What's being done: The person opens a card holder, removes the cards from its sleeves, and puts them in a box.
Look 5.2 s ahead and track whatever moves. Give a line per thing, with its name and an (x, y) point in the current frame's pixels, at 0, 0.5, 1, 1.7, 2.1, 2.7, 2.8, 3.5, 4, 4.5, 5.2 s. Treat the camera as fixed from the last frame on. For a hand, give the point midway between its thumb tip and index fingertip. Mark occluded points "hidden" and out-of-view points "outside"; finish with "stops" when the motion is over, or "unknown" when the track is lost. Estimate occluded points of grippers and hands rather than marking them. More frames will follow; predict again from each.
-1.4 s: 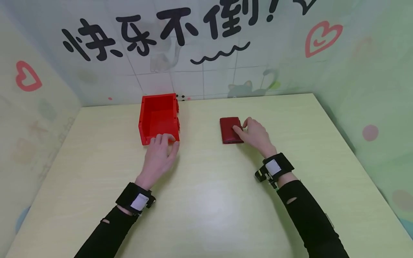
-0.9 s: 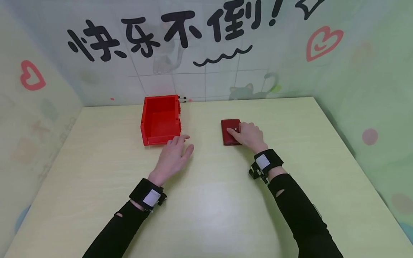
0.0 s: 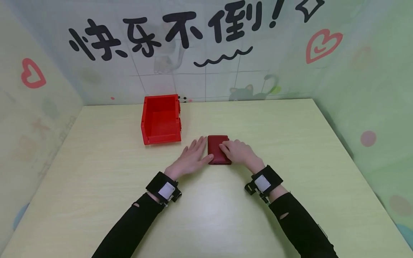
dark red card holder: (219, 150) (216, 157) (217, 158) (218, 159) (219, 160) (219, 160) (220, 160) (215, 165) (209, 165) stops
left hand: (207, 146) (209, 151) (209, 152) (213, 152) (214, 151) (214, 148) (214, 147) (201, 148) (191, 150) (198, 157) (206, 158)
right hand: (220, 150) (216, 157) (223, 157) (238, 157) (226, 152) (223, 152) (222, 152) (219, 155) stops

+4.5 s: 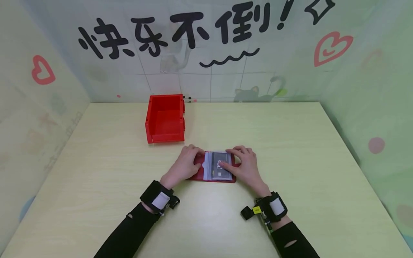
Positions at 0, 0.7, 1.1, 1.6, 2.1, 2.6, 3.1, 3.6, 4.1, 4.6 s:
black VIP card: (221, 166) (221, 166) (221, 166) (221, 166) (220, 166) (219, 166) (208, 164) (200, 158) (181, 137) (166, 121)
left hand: (201, 158) (209, 158) (210, 160) (207, 162) (209, 163) (208, 163) (203, 158) (196, 155) (178, 135) (164, 120)

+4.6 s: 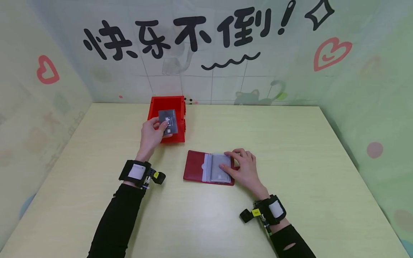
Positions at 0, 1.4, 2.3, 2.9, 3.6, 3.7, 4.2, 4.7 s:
black VIP card: (168, 122) (176, 127) stops
left hand: (165, 120) (175, 130) (174, 131) (198, 150) (202, 166) (202, 166) (196, 159) (194, 158)
right hand: (220, 159) (219, 159) (219, 159) (220, 159) (218, 157) (215, 157) (207, 160) (217, 161)

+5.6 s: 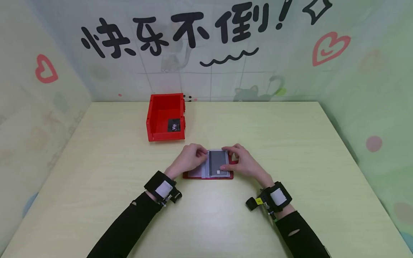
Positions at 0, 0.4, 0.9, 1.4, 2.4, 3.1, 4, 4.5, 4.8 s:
plain black card: (219, 163) (217, 162) (217, 162) (216, 163) (210, 164) (198, 161) (170, 125) (171, 120) (173, 122)
left hand: (204, 154) (207, 154) (207, 158) (206, 158) (204, 161) (197, 154) (166, 119) stops

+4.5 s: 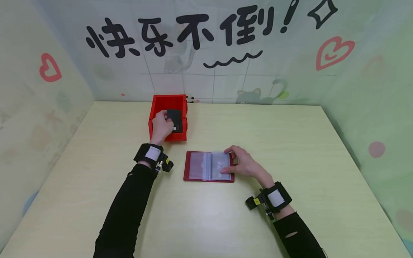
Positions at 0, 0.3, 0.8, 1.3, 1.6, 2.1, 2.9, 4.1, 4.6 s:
left hand: (168, 116) (170, 118) (173, 122) (173, 128) (174, 129) (181, 125) (204, 160) (197, 154) (197, 152)
right hand: (221, 161) (220, 161) (220, 160) (220, 160) (221, 160) (221, 160) (221, 156) (211, 158) (219, 158)

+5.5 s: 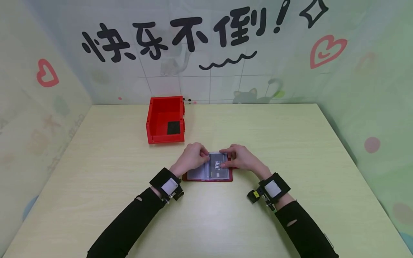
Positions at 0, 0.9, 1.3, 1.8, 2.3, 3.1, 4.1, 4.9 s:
black VIP card: (219, 166) (219, 166) (218, 166) (216, 166) (215, 166) (208, 166) (195, 153) (172, 125)
left hand: (207, 156) (206, 159) (206, 160) (204, 158) (207, 161) (200, 160) (191, 144) (166, 119)

